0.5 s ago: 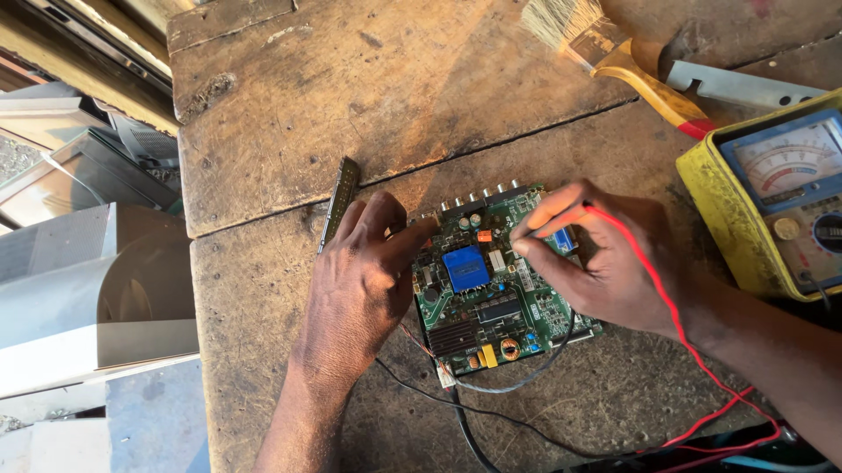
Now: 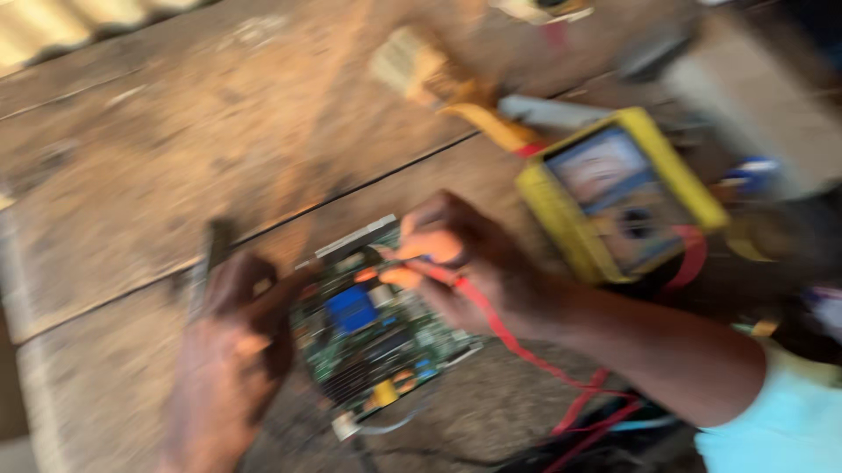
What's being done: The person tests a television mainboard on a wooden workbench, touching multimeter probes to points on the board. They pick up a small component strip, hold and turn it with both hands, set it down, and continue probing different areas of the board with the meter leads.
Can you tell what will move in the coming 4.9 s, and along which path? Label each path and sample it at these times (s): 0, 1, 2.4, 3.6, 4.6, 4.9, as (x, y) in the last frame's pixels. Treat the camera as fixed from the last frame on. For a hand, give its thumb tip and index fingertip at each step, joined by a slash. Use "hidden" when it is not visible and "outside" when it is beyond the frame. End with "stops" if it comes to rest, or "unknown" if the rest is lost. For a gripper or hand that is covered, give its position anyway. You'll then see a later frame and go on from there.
grey multimeter probe with red lead: (424, 268) (663, 218) (465, 233) (448, 285) (438, 291) (439, 290)
left hand: (279, 320)/(315, 273) (297, 288)/(319, 255) (295, 290)/(316, 262) (279, 319)/(307, 273) (273, 327)/(307, 276) (273, 327)/(304, 279)
right hand: (392, 279)/(410, 258) (651, 223)/(638, 207) (421, 240)/(415, 223) (407, 310)/(407, 291) stops

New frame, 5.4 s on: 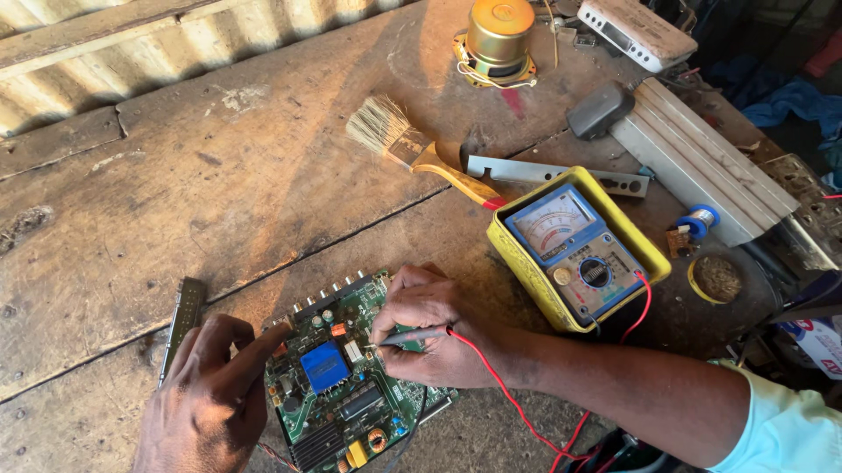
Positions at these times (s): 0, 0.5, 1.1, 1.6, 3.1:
grey multimeter probe with red lead: (413, 335) (433, 323) (437, 322) (448, 320) (428, 334)
left hand: (261, 374)/(289, 325) (263, 374)/(289, 325) (276, 360)/(292, 324) (274, 368)/(292, 324) (257, 382)/(287, 330)
right hand: (384, 356)/(388, 343) (393, 345)/(390, 333) (399, 340)/(399, 328) (406, 341)/(407, 333) (393, 355)/(403, 347)

